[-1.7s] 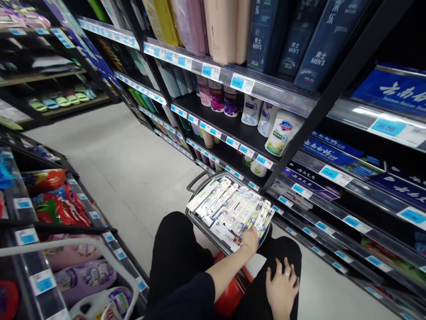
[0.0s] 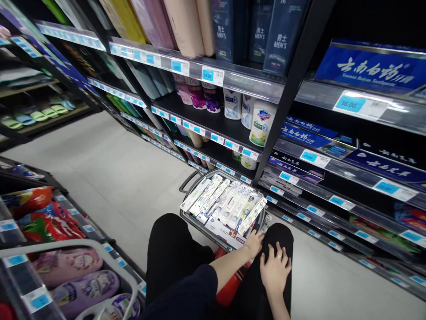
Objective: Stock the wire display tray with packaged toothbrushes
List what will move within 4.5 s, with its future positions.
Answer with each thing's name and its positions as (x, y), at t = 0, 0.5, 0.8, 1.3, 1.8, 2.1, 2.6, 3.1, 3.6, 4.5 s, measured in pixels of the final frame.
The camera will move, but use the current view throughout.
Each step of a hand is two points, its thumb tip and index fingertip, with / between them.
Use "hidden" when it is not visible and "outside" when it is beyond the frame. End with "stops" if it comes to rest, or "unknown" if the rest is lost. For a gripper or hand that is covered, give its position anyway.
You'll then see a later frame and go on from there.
green and white toothbrush pack: (252, 216) (252, 216) (252, 216) (252, 216) (252, 216) (252, 212) (253, 210) (252, 212) (252, 215) (260, 224)
left hand: (262, 247)/(263, 247) (266, 244)/(270, 230) (264, 252)/(267, 233) (268, 236)/(267, 220) (255, 235)/(258, 225) (258, 226)/(260, 220) (260, 219)/(262, 214) (250, 224)/(246, 215) (254, 228)/(247, 217) (260, 238)/(261, 245)
right hand: (267, 255)/(271, 245) (269, 256)/(272, 246) (269, 256)/(272, 246) (268, 255)/(272, 247) (268, 255)/(271, 246) (268, 255)/(271, 246) (268, 254)/(271, 245) (268, 254)/(270, 246) (268, 254)/(270, 246) (265, 260)/(264, 252)

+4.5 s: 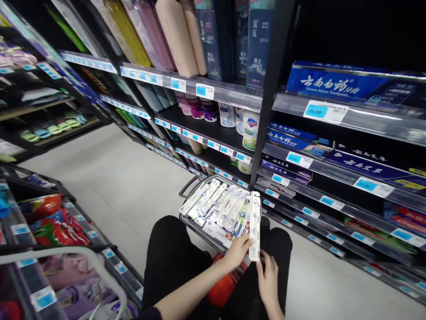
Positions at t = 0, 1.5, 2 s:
green and white toothbrush pack: (255, 226) hidden (246, 237)
left hand: (253, 238)/(254, 245) (182, 242)/(171, 230) (182, 242)/(171, 230)

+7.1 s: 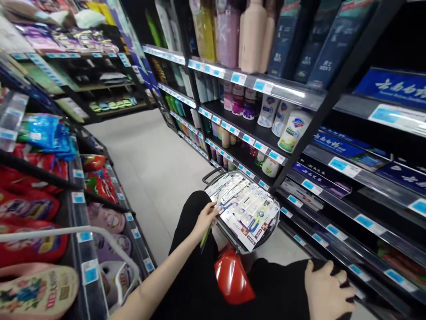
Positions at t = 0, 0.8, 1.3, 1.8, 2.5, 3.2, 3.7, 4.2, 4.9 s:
green and white toothbrush pack: (210, 225) (231, 188) (231, 188) (226, 189) (228, 191) stops
left hand: (221, 208)/(219, 203) (236, 186)/(236, 183) (240, 189)/(234, 182) (227, 195)/(225, 189) (222, 197)/(222, 194) (259, 225)/(259, 222) (255, 231)/(255, 228) (264, 232)/(259, 227) (254, 217)/(244, 204)
right hand: (311, 260)/(329, 260) (281, 230)/(286, 232) (284, 232)/(288, 235) (284, 233)/(288, 236) (284, 234)/(290, 236) (284, 234)/(290, 236) (285, 235)/(291, 237) (286, 236)/(292, 238) (264, 218)/(267, 217)

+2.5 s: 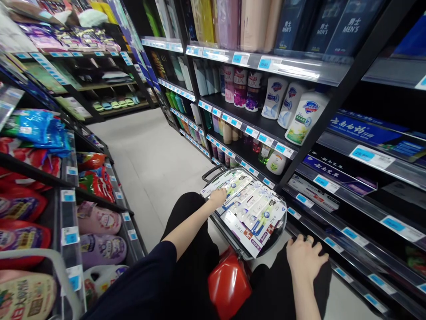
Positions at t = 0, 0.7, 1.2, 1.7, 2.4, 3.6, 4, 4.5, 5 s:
green and white toothbrush pack: (261, 220) (261, 220) (266, 223) (270, 224) (270, 219) (289, 210) (289, 210) (279, 208) (251, 211)
left hand: (224, 196)/(224, 193) (265, 228)/(264, 225) (260, 235)/(260, 232) (270, 236)/(265, 230) (259, 219)/(248, 204) (267, 230)/(259, 213) (270, 230)/(260, 213) (267, 218)/(266, 213) (251, 220)/(251, 218)
right hand: (295, 239)/(302, 242) (296, 239)/(302, 242) (296, 241)/(304, 243) (297, 242)/(304, 244) (270, 220)/(274, 219) (291, 212)/(295, 208) (290, 211)/(295, 208) (281, 209)/(284, 206) (265, 213)/(267, 209)

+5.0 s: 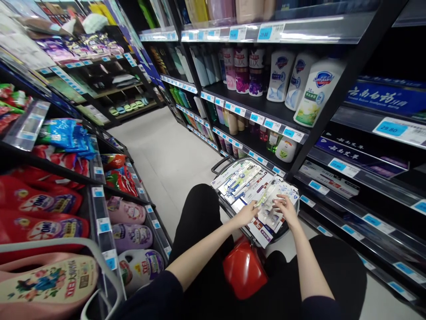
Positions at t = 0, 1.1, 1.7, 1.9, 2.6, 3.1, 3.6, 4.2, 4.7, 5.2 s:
green and white toothbrush pack: (260, 199) (250, 194) (248, 192) (248, 192) (249, 190) stops
white toothbrush pack: hidden hidden hidden hidden hidden hidden (244, 179) (245, 177) (256, 175) (264, 211)
left hand: (260, 208)/(261, 206) (246, 203)/(243, 198) (245, 203)/(242, 198) (245, 203)/(242, 199) (242, 203)/(243, 209) (240, 190)/(237, 185) (237, 188)/(233, 183) (238, 184)/(239, 179) (245, 182)/(248, 183) (245, 199)/(242, 200)
right hand: (275, 200)/(277, 197) (276, 203)/(277, 202) (276, 204)/(277, 203) (276, 204)/(277, 203) (276, 204)/(277, 203) (276, 204)/(276, 203) (275, 204)/(275, 203) (273, 205)/(273, 204) (274, 201)/(274, 202) (279, 209)/(269, 212)

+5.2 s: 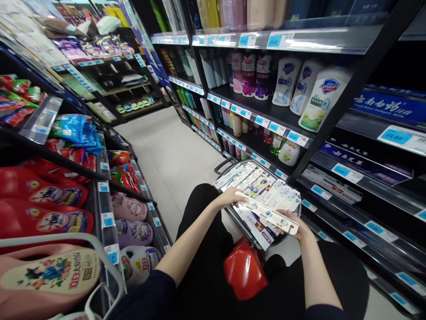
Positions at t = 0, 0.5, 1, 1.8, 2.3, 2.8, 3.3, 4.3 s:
white toothbrush pack: (266, 213) (262, 190) (255, 182) (255, 185) stops
left hand: (248, 200)/(245, 201) (264, 203)/(260, 194) (257, 188)/(254, 184) (255, 191)/(252, 188) (253, 186)/(248, 181) (247, 197)/(246, 187) (248, 197)/(251, 188) (256, 201)/(263, 196)
right hand: (282, 211)/(271, 214) (259, 211)/(259, 208) (265, 207)/(264, 207) (264, 209)/(263, 209) (265, 210)/(264, 209) stops

